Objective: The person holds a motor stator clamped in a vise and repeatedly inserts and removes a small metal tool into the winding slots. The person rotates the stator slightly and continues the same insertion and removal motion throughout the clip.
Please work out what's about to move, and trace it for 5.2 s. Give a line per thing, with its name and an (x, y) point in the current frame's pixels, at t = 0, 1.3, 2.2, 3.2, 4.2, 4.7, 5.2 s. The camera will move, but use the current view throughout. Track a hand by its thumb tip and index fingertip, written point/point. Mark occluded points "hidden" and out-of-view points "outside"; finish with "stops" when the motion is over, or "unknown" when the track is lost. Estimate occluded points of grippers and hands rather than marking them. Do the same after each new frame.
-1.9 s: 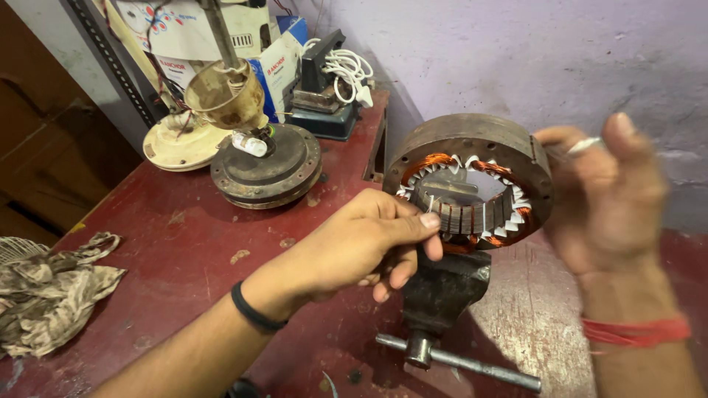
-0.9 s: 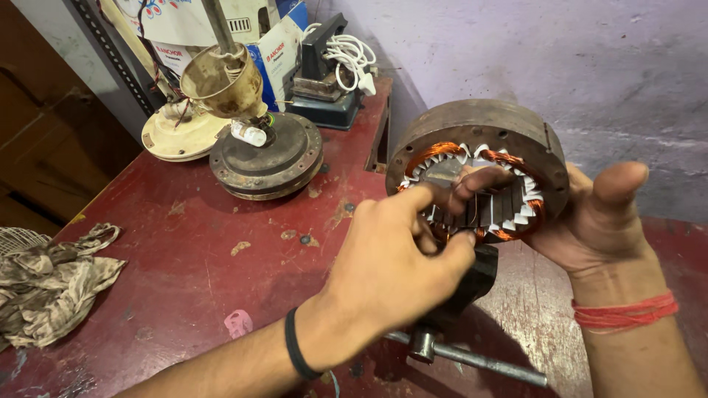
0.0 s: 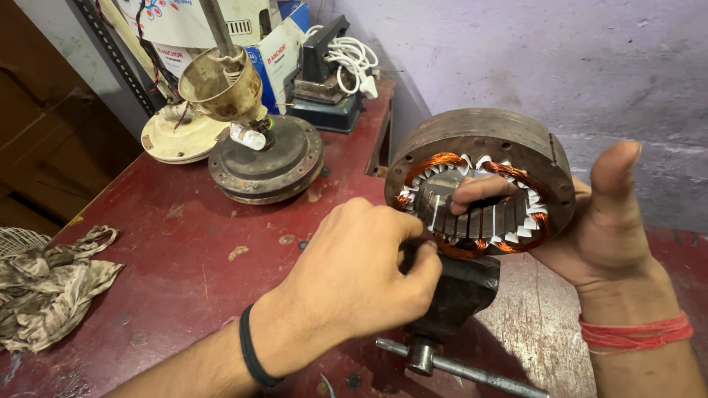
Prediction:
left hand: (426, 251)/(411, 257) (439, 238)/(408, 254) (436, 257)/(437, 251) (427, 233)/(420, 226) (411, 219)/(377, 192) (428, 223)/(405, 147) (428, 233)/(412, 147)
right hand: (638, 156)/(471, 197) (600, 159)/(474, 197) (596, 157)/(474, 199) (603, 167)/(467, 189) (606, 167)/(469, 198) (610, 172)/(468, 206) (604, 168)/(461, 197)

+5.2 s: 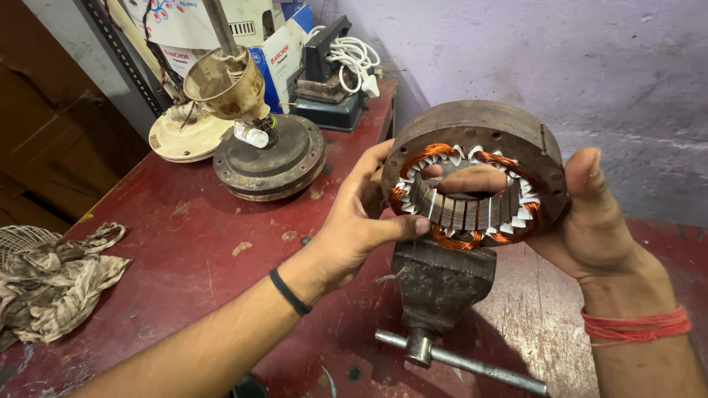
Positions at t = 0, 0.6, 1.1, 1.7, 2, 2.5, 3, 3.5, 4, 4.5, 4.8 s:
left hand: (424, 227)/(410, 144) (423, 230)/(419, 152) (412, 229)/(428, 156) (415, 230)/(425, 155) (417, 229)/(428, 159) (420, 229)/(426, 161) (421, 225)/(420, 155) (428, 231)/(425, 165) (424, 227)/(419, 161) stops
right hand: (590, 160)/(457, 193) (588, 157)/(458, 175) (579, 183)/(588, 190) (418, 294)/(450, 204) (396, 294)/(448, 198) (401, 299)/(455, 192) (414, 312)/(455, 229) (528, 190)/(552, 149) (496, 158)/(463, 152) (500, 167)/(450, 159) (500, 166)/(449, 159)

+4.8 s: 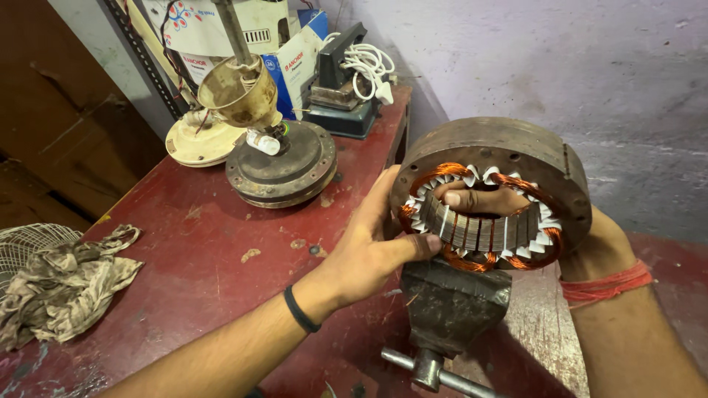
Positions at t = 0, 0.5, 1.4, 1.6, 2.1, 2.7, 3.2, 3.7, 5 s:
left hand: (434, 243)/(427, 170) (435, 242)/(433, 175) (432, 241)/(433, 181) (433, 239)/(433, 180) (434, 239)/(433, 184) (430, 246)/(440, 182) (431, 250)/(444, 199) (444, 253)/(447, 190) (432, 250)/(444, 186)
right hand: (519, 184)/(463, 173) (518, 185)/(459, 172) (536, 187)/(466, 174) (539, 188)/(466, 175) (547, 178)/(468, 166) (566, 186)/(474, 172) (562, 172)/(492, 171) (534, 178)/(484, 179) (627, 201)/(611, 206)

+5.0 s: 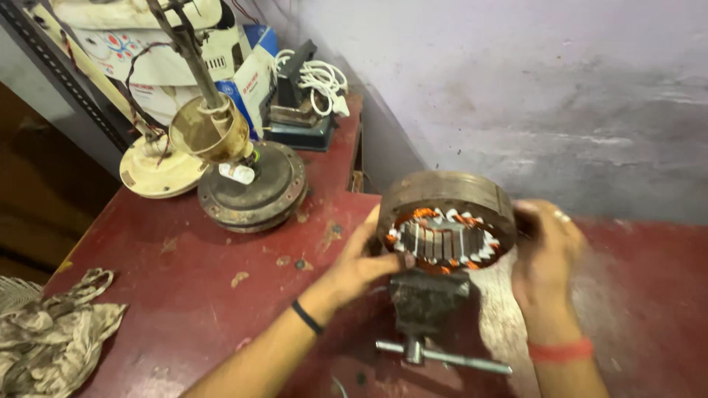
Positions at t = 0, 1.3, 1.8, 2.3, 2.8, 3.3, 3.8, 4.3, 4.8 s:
motor stator with copper windings: (447, 221) (440, 230) (444, 230) (451, 240) stops
left hand: (412, 265)/(412, 209) (406, 262)/(403, 212) (412, 269)/(406, 224) (420, 303)/(414, 284) (428, 302)/(425, 293) (436, 308)/(425, 301) (437, 320)/(429, 301) (425, 313)/(414, 285) (410, 278)/(409, 214)
right hand: (537, 208)/(528, 212) (429, 309)/(432, 291) (523, 293)/(564, 249) (450, 286)/(464, 223) (448, 283)/(444, 232) (450, 284)/(450, 230) (450, 291)/(451, 228) (452, 290)/(451, 227) (440, 292)/(442, 243)

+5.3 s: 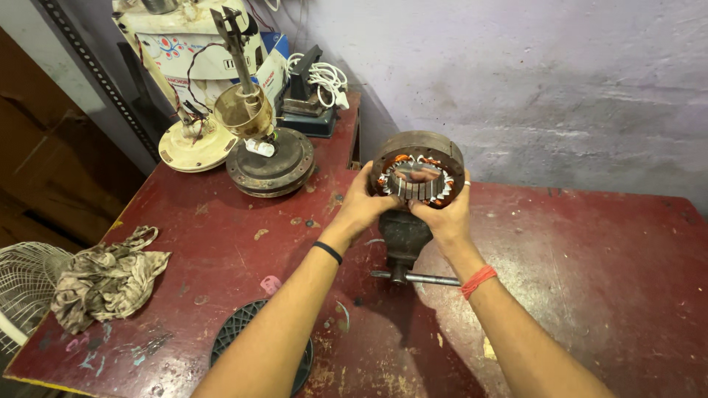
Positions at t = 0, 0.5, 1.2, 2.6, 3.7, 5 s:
left hand: (400, 201)/(393, 166) (408, 212)/(400, 203) (400, 215)/(399, 213) (397, 225)/(401, 209) (397, 198)/(400, 153) (396, 204)/(397, 158)
right hand: (410, 201)/(436, 166) (417, 210)/(427, 169) (418, 211)/(430, 173) (413, 205)/(426, 170) (414, 208)/(413, 178) (426, 215)/(436, 197)

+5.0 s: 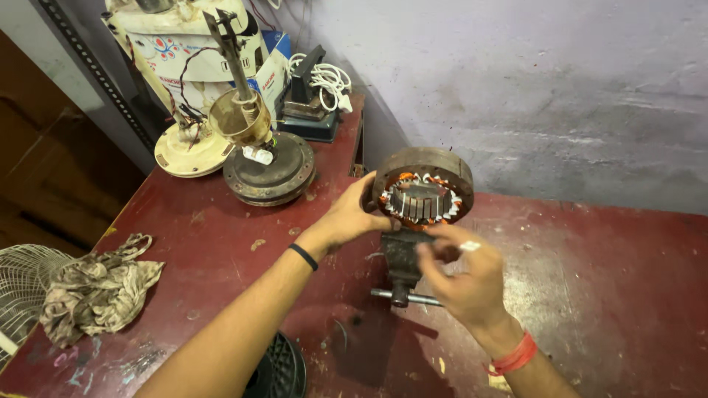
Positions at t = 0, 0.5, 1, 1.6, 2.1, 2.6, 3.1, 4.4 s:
left hand: (395, 226)/(397, 176) (370, 260)/(377, 202) (375, 267)/(387, 230) (390, 246)/(395, 237) (393, 242)/(394, 237) (386, 237)/(395, 226) (386, 235)/(393, 226) (395, 221)/(401, 181)
right hand: (427, 241)/(437, 223) (396, 248)/(405, 228) (394, 238)/(403, 226) (460, 272)/(461, 267) (443, 255)/(446, 248) (412, 237)/(409, 220) (409, 236)/(410, 225) (485, 180)/(470, 179)

